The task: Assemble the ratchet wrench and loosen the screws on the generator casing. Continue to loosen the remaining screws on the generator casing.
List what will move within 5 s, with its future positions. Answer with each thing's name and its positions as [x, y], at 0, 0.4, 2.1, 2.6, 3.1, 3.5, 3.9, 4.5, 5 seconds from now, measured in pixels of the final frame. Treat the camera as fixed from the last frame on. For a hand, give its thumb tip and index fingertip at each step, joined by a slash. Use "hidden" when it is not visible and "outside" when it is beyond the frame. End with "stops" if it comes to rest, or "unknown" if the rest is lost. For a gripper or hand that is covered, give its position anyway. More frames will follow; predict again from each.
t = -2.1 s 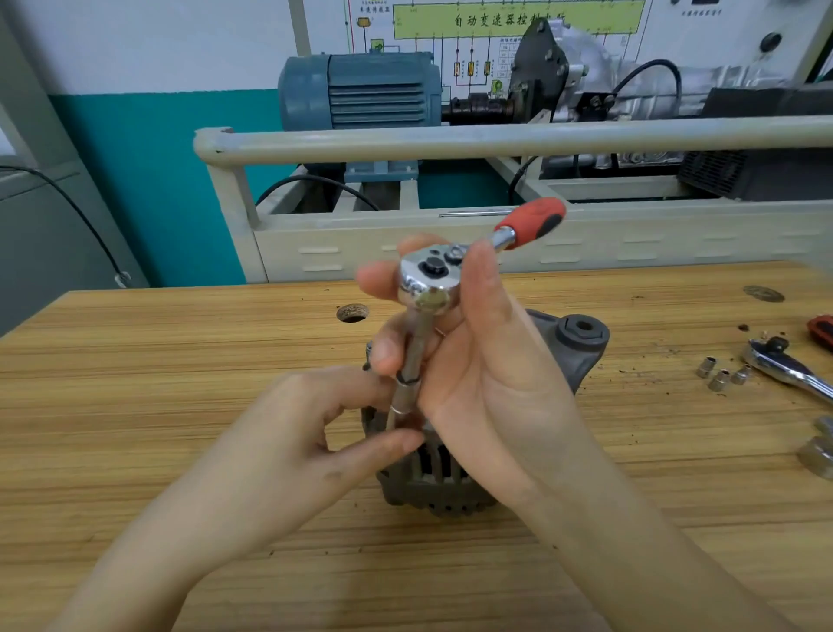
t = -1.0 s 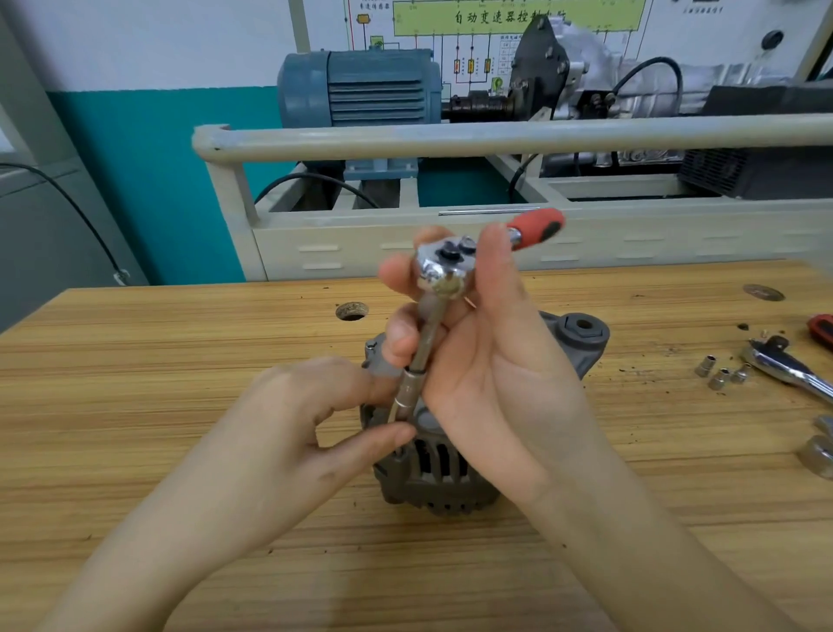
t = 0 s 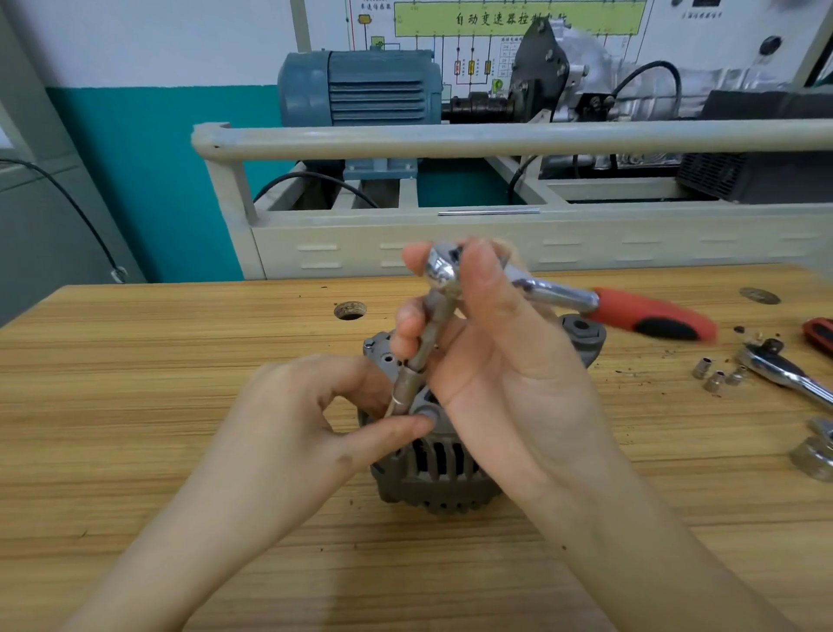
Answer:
small red-handled ratchet wrench with extension and socket: [527, 287] [463, 253] hidden hidden [586, 210] [607, 228] [601, 259] [644, 271] [651, 275]
left hand: [438, 437]/[405, 427] [416, 449]/[415, 440] [325, 417]/[317, 418] [325, 422]/[317, 415] [327, 416]/[312, 412] [366, 335]/[370, 339] [502, 329]/[509, 327] [585, 380]/[568, 398] [606, 378]/[573, 384]
right hand: [489, 268]/[442, 247] [499, 232]/[418, 249] unknown

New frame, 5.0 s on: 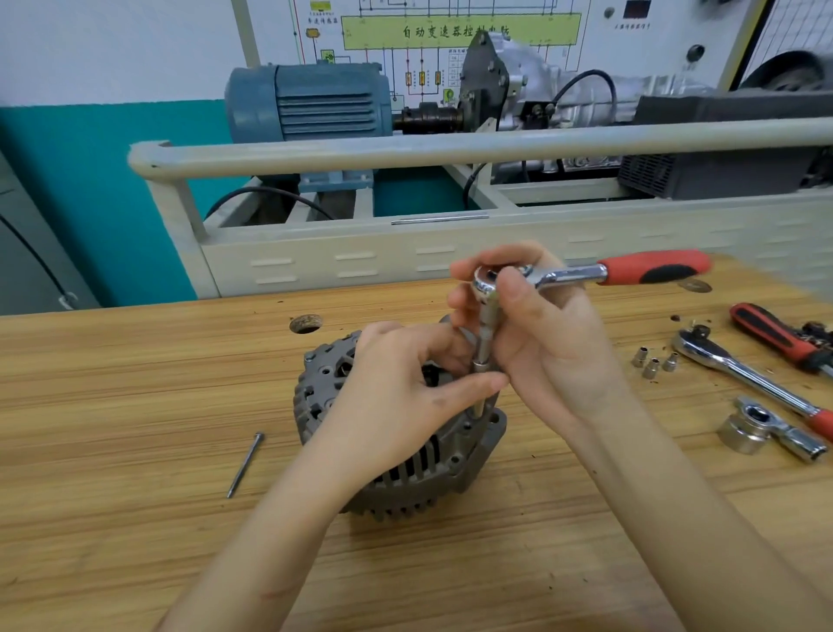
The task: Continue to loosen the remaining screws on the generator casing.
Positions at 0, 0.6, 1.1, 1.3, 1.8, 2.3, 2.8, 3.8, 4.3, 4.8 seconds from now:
small red-handled ratchet wrench with extension and socket: [544, 278] [548, 282] [544, 288] [541, 287] [585, 288] [514, 273] [571, 309] [503, 269] [506, 269] [509, 272]
left hand: [521, 376]/[493, 384] [518, 372]/[493, 390] [513, 414]/[503, 365] [500, 419]/[495, 382] [511, 378]/[497, 378] [510, 382]/[501, 387] [506, 388]/[475, 396] [509, 396]/[477, 395] [512, 398]/[477, 391] [508, 392]/[476, 396]
right hand: [504, 281]/[485, 260] [558, 226]/[465, 277] [510, 260]/[499, 291] [457, 253]/[459, 291] [497, 234]/[479, 272] [543, 198]/[471, 286] [514, 249]/[478, 276] [527, 244]/[464, 256] [525, 243]/[466, 258] [523, 243]/[482, 266]

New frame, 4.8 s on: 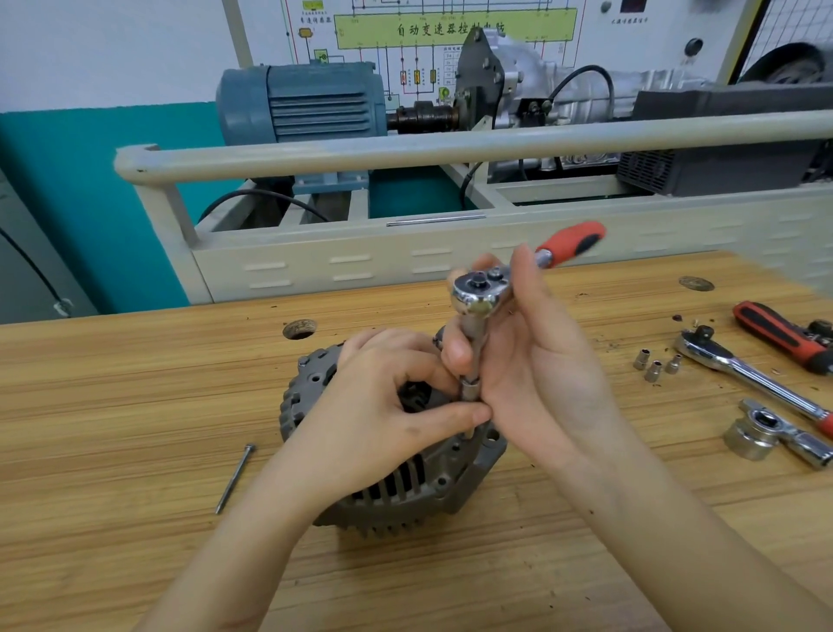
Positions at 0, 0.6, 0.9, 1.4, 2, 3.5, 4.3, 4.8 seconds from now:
small red-handled ratchet wrench with extension and socket: [501, 280] [508, 282] [512, 283] [578, 308] [508, 283] [539, 282] [529, 284] [525, 282]
left hand: [502, 408]/[469, 411] [500, 410]/[464, 412] [502, 408]/[474, 407] [497, 407]/[474, 400] [497, 411]/[476, 402] [507, 416]/[462, 412] [495, 420]/[484, 399] [505, 425]/[482, 407]
right hand: [515, 249]/[472, 274] [521, 274]/[482, 255] [526, 253]/[457, 236] [523, 269]/[461, 242] [523, 240]/[475, 269] [519, 273]/[472, 281] [546, 273]/[486, 273] [547, 264]/[476, 271]

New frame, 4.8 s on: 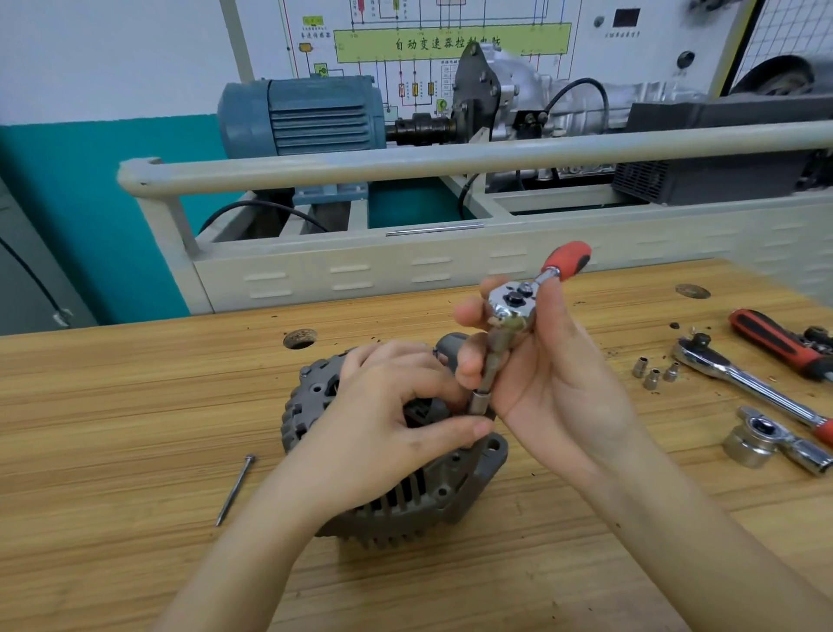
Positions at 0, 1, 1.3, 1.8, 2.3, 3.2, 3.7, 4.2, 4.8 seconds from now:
small red-handled ratchet wrench with extension and socket: [523, 295] [522, 291] [582, 330] [569, 311] [512, 294] [569, 320] [559, 300] [523, 299] [527, 298]
left hand: [505, 434]/[483, 417] [514, 433]/[485, 420] [508, 430]/[480, 427] [505, 430]/[478, 426] [501, 418]/[485, 416] [506, 429]/[471, 424] [512, 432]/[474, 426] [518, 433]/[480, 428] [498, 428]/[482, 426]
right hand: [544, 278]/[476, 284] [547, 277]/[473, 278] [534, 324]/[512, 292] [533, 311]/[501, 291] [527, 277]/[451, 269] [531, 312]/[503, 290] [541, 291]/[474, 290] [544, 283]/[474, 291] [544, 279]/[491, 289]

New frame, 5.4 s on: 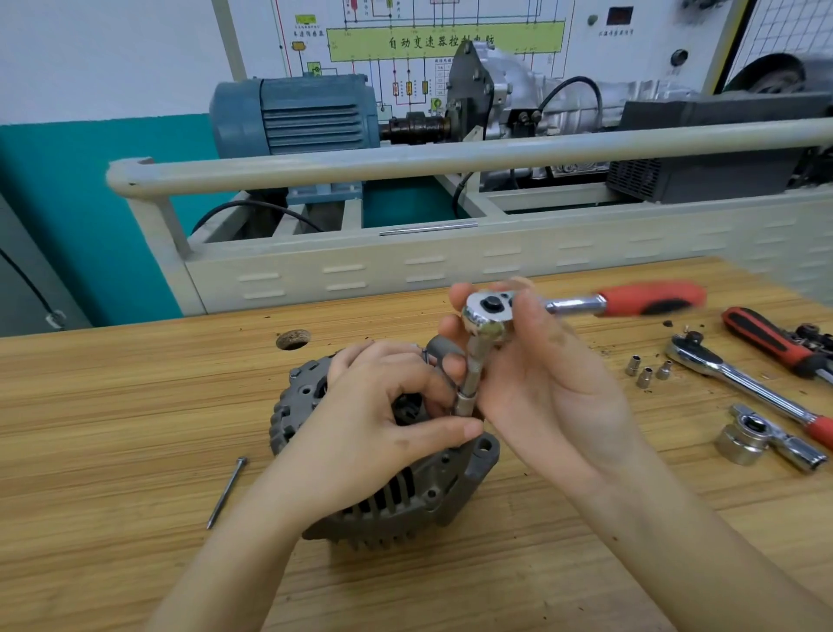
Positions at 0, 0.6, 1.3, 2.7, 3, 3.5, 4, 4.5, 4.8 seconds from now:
small red-handled ratchet wrench with extension and socket: [547, 306] [560, 321] [512, 298] [512, 301] [508, 298] [546, 308] [552, 315] [547, 311] [519, 297]
left hand: [493, 431]/[462, 432] [506, 434]/[466, 430] [506, 442]/[464, 418] [492, 434]/[455, 418] [491, 437]/[458, 412] [492, 440]/[456, 411] [494, 444]/[459, 423] [499, 430]/[456, 421] [511, 427]/[458, 414]
right hand: [530, 298]/[487, 297] [529, 308]/[499, 297] [534, 280]/[465, 292] [539, 286]/[461, 301] [535, 269]/[448, 300] [529, 295]/[475, 295] [537, 300]/[479, 301] [530, 297]/[456, 304] [542, 263]/[463, 284]

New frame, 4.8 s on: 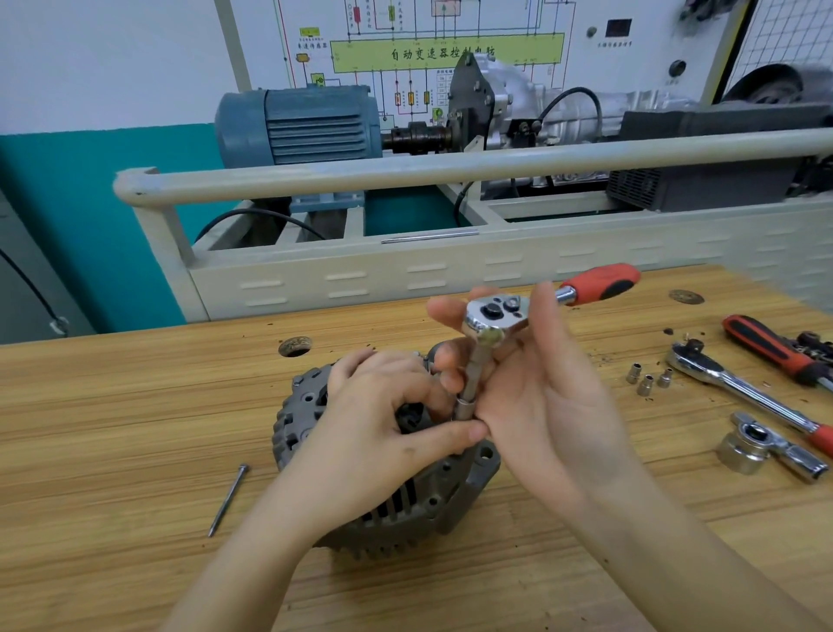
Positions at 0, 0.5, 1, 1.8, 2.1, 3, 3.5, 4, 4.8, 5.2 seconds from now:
small red-handled ratchet wrench with extension and socket: [518, 308] [558, 337] [544, 320] [505, 300] [542, 313] [501, 294] [504, 298] [512, 309] [507, 305] [510, 300]
left hand: [512, 435]/[459, 422] [502, 444]/[453, 429] [503, 450]/[456, 427] [499, 455]/[471, 423] [515, 450]/[456, 432] [498, 444]/[477, 424] [501, 453]/[483, 424] [497, 455]/[463, 425] [491, 447]/[464, 435] [493, 445]/[470, 430]
right hand: [541, 275]/[464, 295] [498, 344]/[481, 303] [508, 328]/[470, 307] [528, 296]/[453, 300] [519, 313]/[450, 306] [527, 284]/[453, 290] [526, 289]/[457, 291] [526, 309]/[455, 308] [527, 299]/[455, 301] [525, 287]/[458, 295]

